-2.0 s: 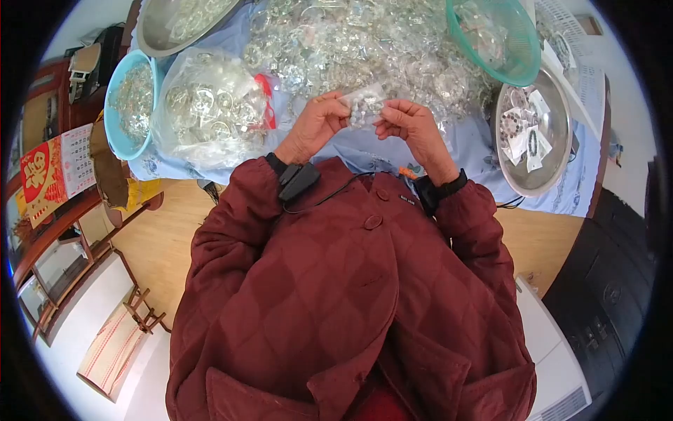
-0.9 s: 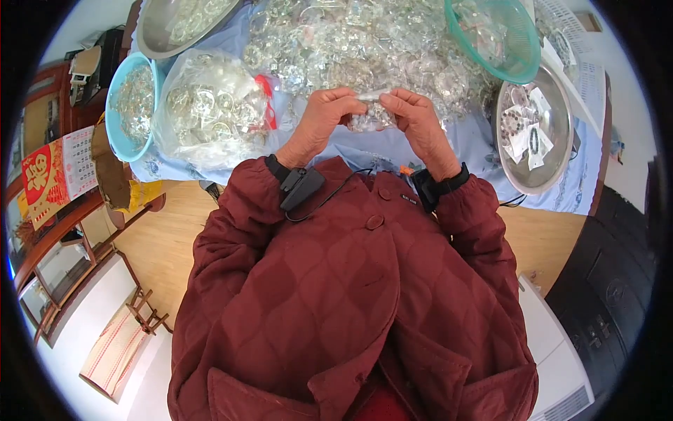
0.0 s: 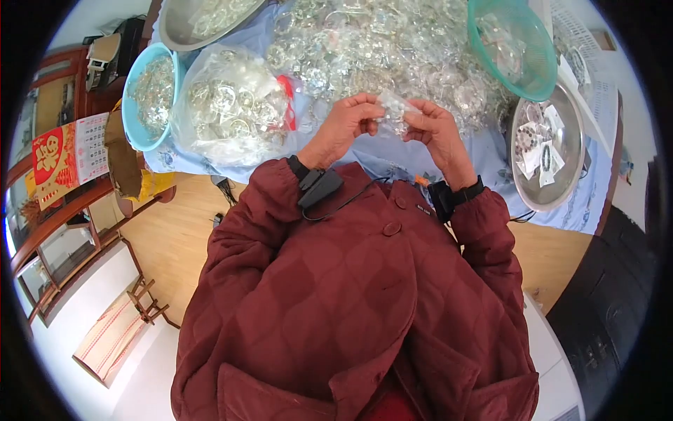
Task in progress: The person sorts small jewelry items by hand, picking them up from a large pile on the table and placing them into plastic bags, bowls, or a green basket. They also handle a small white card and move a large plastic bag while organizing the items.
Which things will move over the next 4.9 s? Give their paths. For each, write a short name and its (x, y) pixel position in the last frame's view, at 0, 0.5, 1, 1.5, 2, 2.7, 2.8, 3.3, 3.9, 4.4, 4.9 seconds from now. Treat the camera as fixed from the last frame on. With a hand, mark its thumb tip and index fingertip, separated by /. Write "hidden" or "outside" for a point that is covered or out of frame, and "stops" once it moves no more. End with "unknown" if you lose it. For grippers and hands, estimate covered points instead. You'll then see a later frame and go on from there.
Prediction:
small clear bag of jewelry: (394, 113) (400, 104) (398, 114) (395, 121) (403, 113) (427, 103) (452, 94) hidden hidden hidden hidden
small clear bag with a bracelet: hidden hidden hidden hidden hidden hidden hidden hidden (322, 95) (383, 110) (393, 113)
left hand: (379, 109)/(385, 108) (389, 116)/(389, 117) (386, 114)/(386, 114) (381, 122)/(380, 125) (388, 115)/(388, 124) (382, 110)/(383, 118) (376, 106)/(377, 114) (324, 106)/(326, 104) (317, 85)/(309, 83) (365, 101)/(366, 97) (377, 100)/(382, 95)
right hand: (412, 107)/(408, 109) (408, 104)/(405, 105) (409, 105)/(405, 109) (403, 118)/(403, 119) (418, 112)/(416, 113) (440, 112)/(437, 116) (469, 101)/(466, 106) (506, 93)/(497, 84) (425, 129)/(417, 124) (403, 109)/(397, 106) (409, 116)/(405, 116)

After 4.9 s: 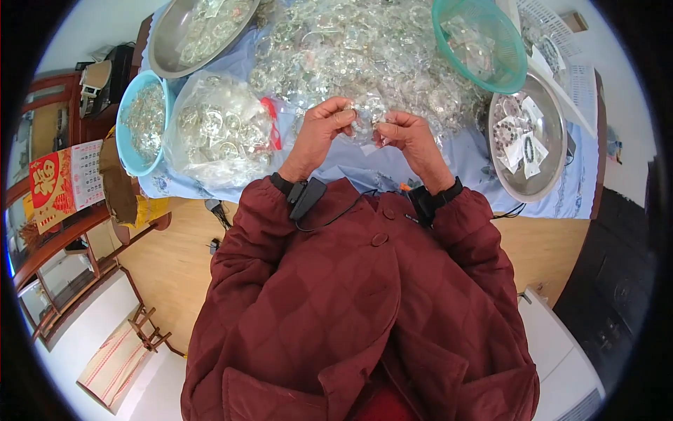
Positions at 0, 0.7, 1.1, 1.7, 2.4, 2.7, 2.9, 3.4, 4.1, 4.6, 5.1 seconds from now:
small clear bag with a bracelet: (367, 122) (380, 120) (380, 121) (382, 124) (432, 92) hidden hidden hidden hidden hidden hidden
left hand: (350, 111)/(355, 107) (365, 109)/(369, 108) (371, 125)/(371, 126) (364, 128)/(365, 130) (342, 124)/(345, 126) (332, 126)/(334, 128) (325, 126)/(327, 127) (305, 96)/(306, 95) (295, 96)/(291, 91) (284, 88)/(283, 83) (288, 145)/(289, 143)
right hand: (382, 123)/(379, 124) (391, 113)/(385, 113) (397, 111)/(393, 109) (403, 114)/(399, 117) (456, 93)/(449, 94) (547, 60)/(538, 51) (466, 76)/(453, 66) (395, 126)/(386, 123) (392, 127)/(383, 124) (409, 129)/(399, 125) (454, 165)/(451, 159)

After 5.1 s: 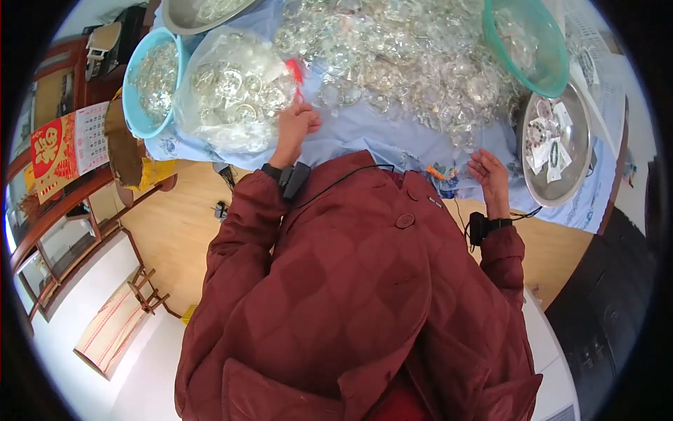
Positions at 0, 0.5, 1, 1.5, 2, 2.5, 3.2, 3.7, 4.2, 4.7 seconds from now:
clear pouch with silver jewelry: hidden hidden hidden (376, 102) (361, 105) (396, 113) (413, 98) (408, 95) (418, 78) (441, 79)
left hand: (313, 113)/(314, 110) (339, 93)/(342, 93) (355, 87)/(360, 86) (336, 96)/(343, 100) (353, 113)/(357, 110) (384, 115)/(390, 116) (387, 96)/(392, 94) (394, 81)/(396, 78) (405, 69)/(408, 67) (398, 66)/(401, 67)
right hand: (482, 156)/(479, 150) (458, 125)/(454, 121) (428, 79)/(421, 67) (475, 132)/(468, 125) (446, 127)/(439, 121) (416, 111)/(407, 112) (449, 97)/(438, 93) (431, 92)/(426, 90) (440, 79)/(433, 76) (467, 83)/(460, 79)

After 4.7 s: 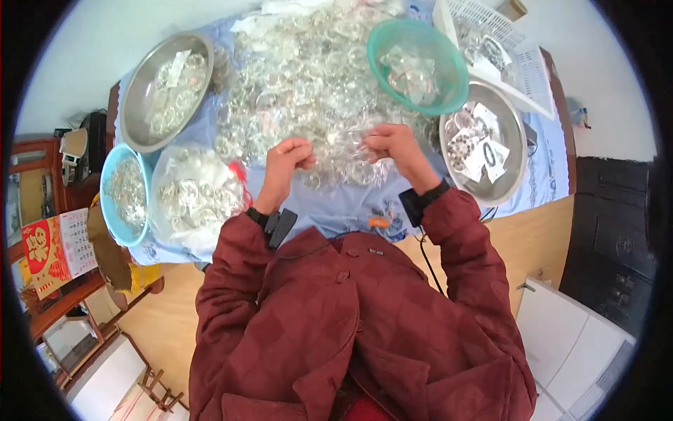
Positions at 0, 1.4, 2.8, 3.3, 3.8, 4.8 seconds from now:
left hand: (307, 150)/(310, 150) (258, 150)/(258, 150) unknown
right hand: (365, 141)/(361, 140) (324, 135)/(320, 133) unknown

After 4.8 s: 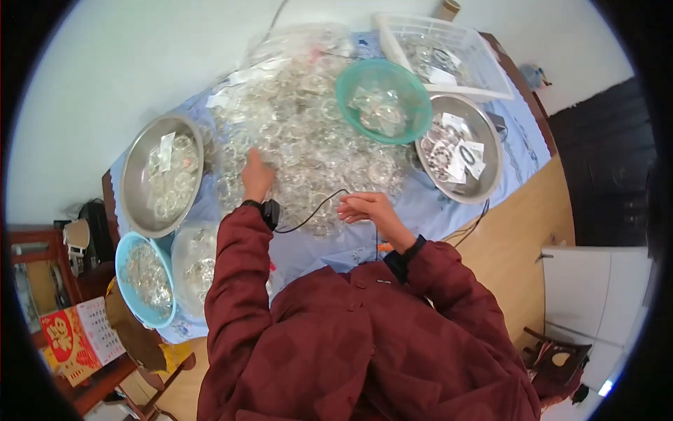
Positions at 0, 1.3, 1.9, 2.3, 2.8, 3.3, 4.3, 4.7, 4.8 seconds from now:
bagged silver bangle: (246, 145) (299, 200) (310, 186) (341, 197) hidden hidden hidden hidden hidden
left hand: (271, 169)/(256, 150) (292, 207)/(296, 209) (299, 199)/(305, 194) (324, 210)/(326, 214) (256, 223)/(253, 219) (255, 227)/(241, 225) (239, 215)/(221, 220) (237, 212)/(215, 209) (239, 212)/(225, 209)
right hand: (354, 199)/(345, 199) (311, 187)/(313, 193) (325, 181)/(320, 184) (353, 198)/(351, 202) (425, 180)/(416, 178) (358, 198)/(352, 199) (357, 205)/(349, 205) stops

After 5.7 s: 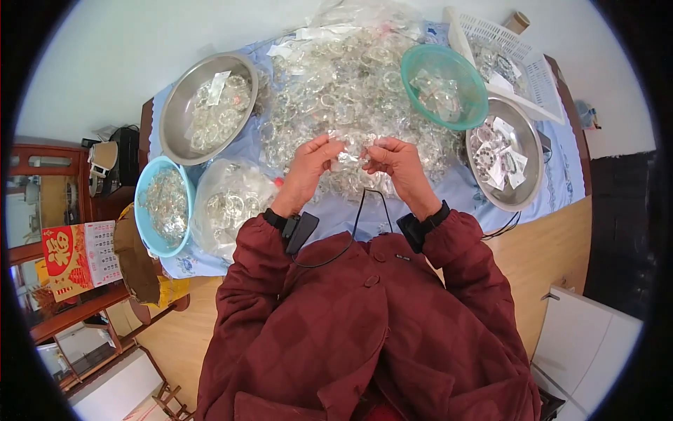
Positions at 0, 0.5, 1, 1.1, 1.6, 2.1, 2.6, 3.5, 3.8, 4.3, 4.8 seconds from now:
small clear bag with a silver bracelet: (353, 151) (353, 153) (349, 145) (353, 141) (359, 148) (357, 149) (363, 144) (365, 147) (359, 141) (278, 117) (254, 134)
left hand: (337, 142)/(342, 142) (334, 145)/(339, 144) (331, 133)/(335, 137) (333, 134)/(338, 137) (338, 145)/(341, 150) (334, 139)/(338, 141) (353, 145)/(355, 147) (353, 150)/(355, 153) (345, 144)/(348, 147) (274, 129)/(279, 131) (257, 137)/(258, 135)
right hand: (373, 148)/(369, 147) (369, 149)/(365, 150) (373, 148)/(367, 149) (377, 143)/(371, 144) (383, 147)/(377, 144) (379, 152)/(376, 148) (381, 147)/(378, 139) (384, 147)/(381, 143) (376, 141)/(373, 137) (363, 140)/(354, 139) (369, 150)/(361, 149)

